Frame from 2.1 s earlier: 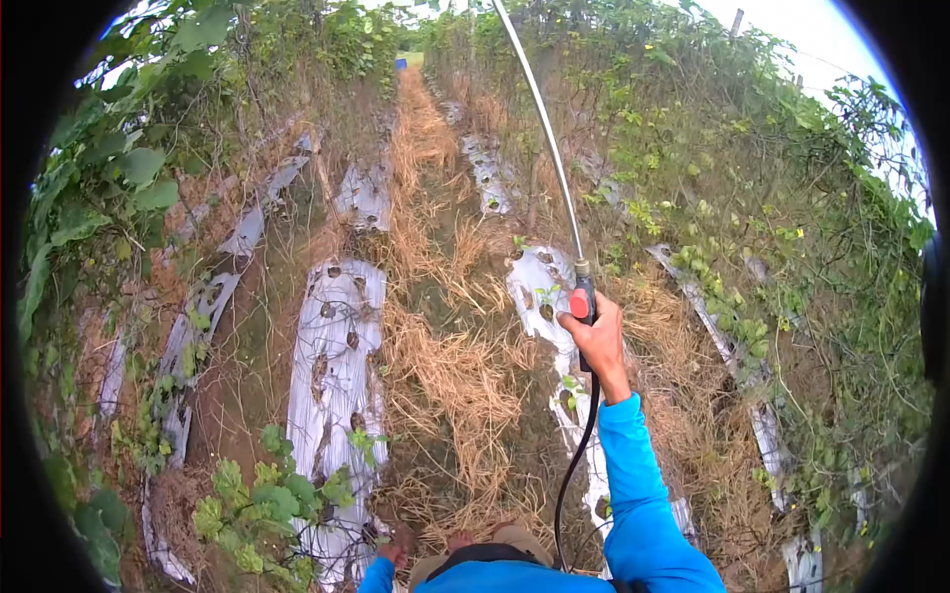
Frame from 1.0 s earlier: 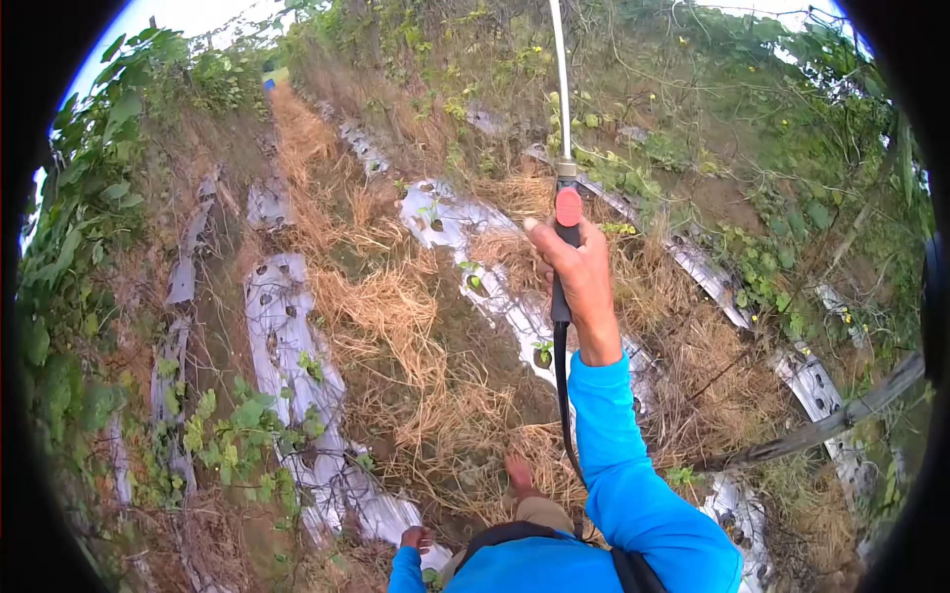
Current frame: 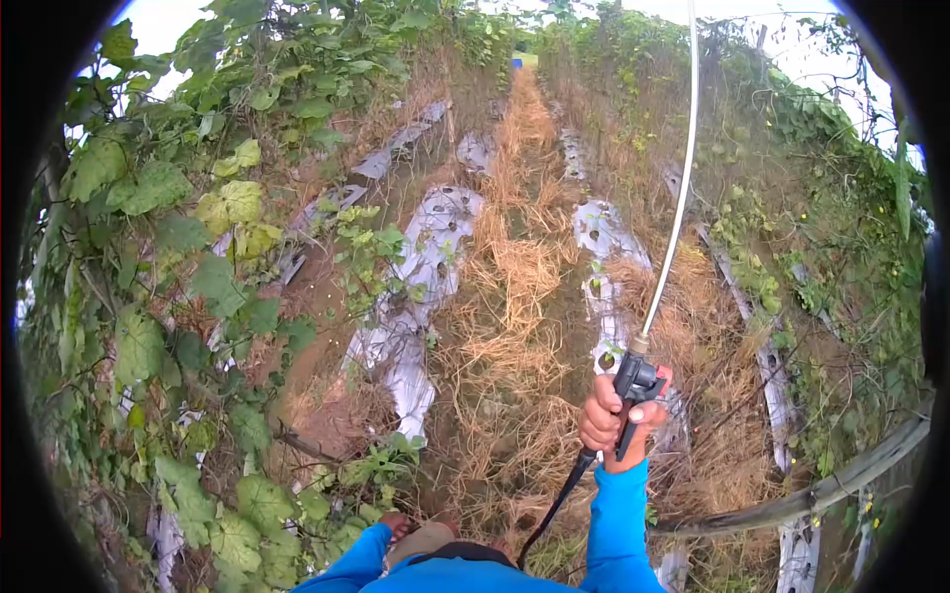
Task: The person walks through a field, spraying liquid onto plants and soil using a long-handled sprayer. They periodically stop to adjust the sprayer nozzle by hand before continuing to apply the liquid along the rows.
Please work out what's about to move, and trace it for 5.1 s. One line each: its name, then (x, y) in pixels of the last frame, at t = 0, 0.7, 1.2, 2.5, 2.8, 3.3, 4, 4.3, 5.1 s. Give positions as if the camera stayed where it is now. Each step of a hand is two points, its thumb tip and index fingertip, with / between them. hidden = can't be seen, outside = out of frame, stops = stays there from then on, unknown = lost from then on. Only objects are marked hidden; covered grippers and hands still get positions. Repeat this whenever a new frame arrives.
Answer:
sprayer wand with black and red handle and hose: (638, 350) outside hidden hidden hidden hidden hidden hidden hidden
left hand: (408, 518)/(409, 524) outside outside unknown
right hand: (636, 413)/(618, 403) outside unknown

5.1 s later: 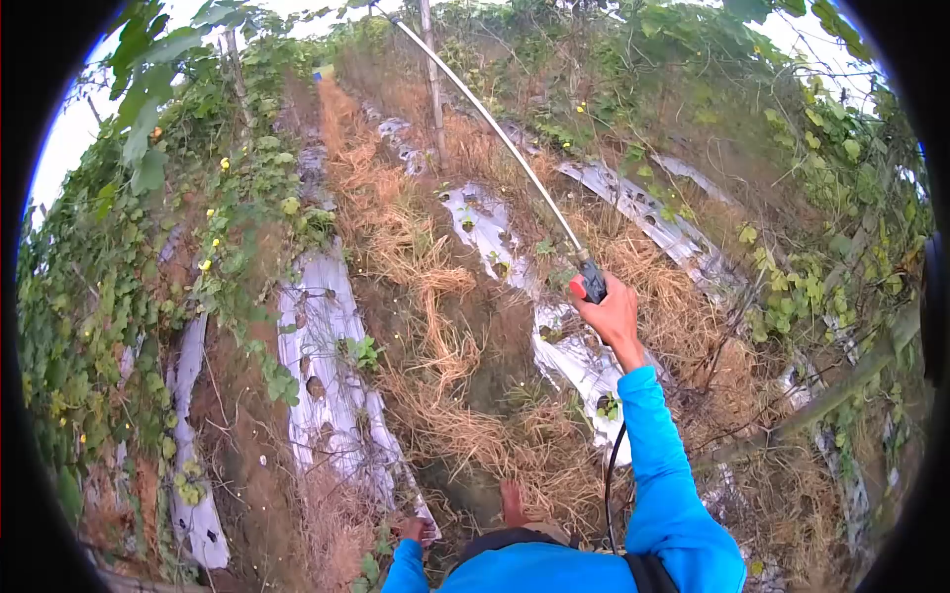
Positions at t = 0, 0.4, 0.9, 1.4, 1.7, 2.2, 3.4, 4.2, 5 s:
sprayer wand with black and red handle and hose: (585, 259) (674, 282) (753, 455) outside hidden hidden hidden hidden hidden
left hand: (425, 521)/(432, 526) outside outside outside outside outside unknown
right hand: (578, 293)/(593, 288) (651, 335)/(659, 329) (735, 496)/(739, 484) outside unknown

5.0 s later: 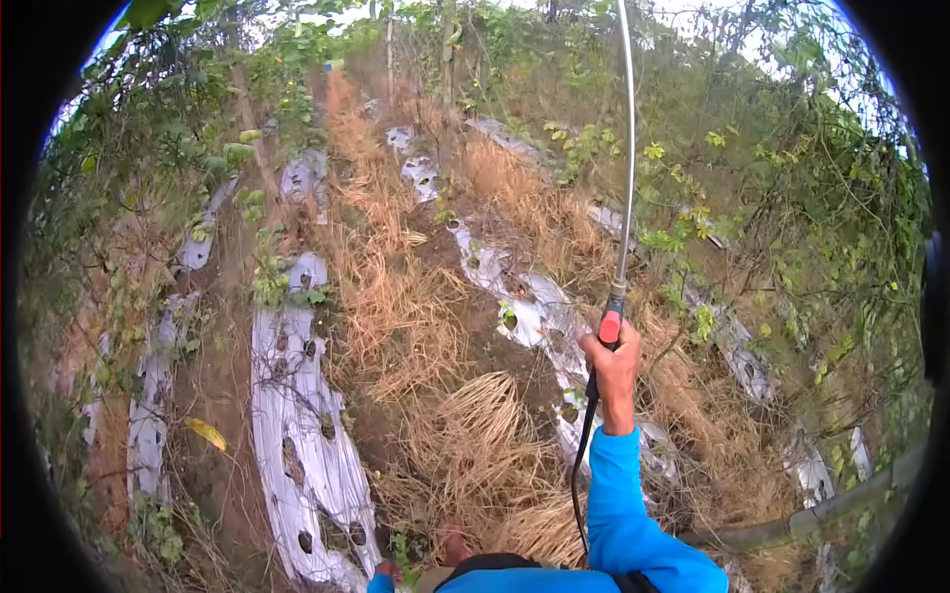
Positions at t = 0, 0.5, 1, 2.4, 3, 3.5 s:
sprayer wand with black and red handle and hose: (617, 294) (722, 481) hidden hidden hidden hidden
left hand: (390, 559)/(396, 564) outside outside outside unknown
right hand: (584, 336)/(601, 335) (684, 534)/(694, 523) unknown

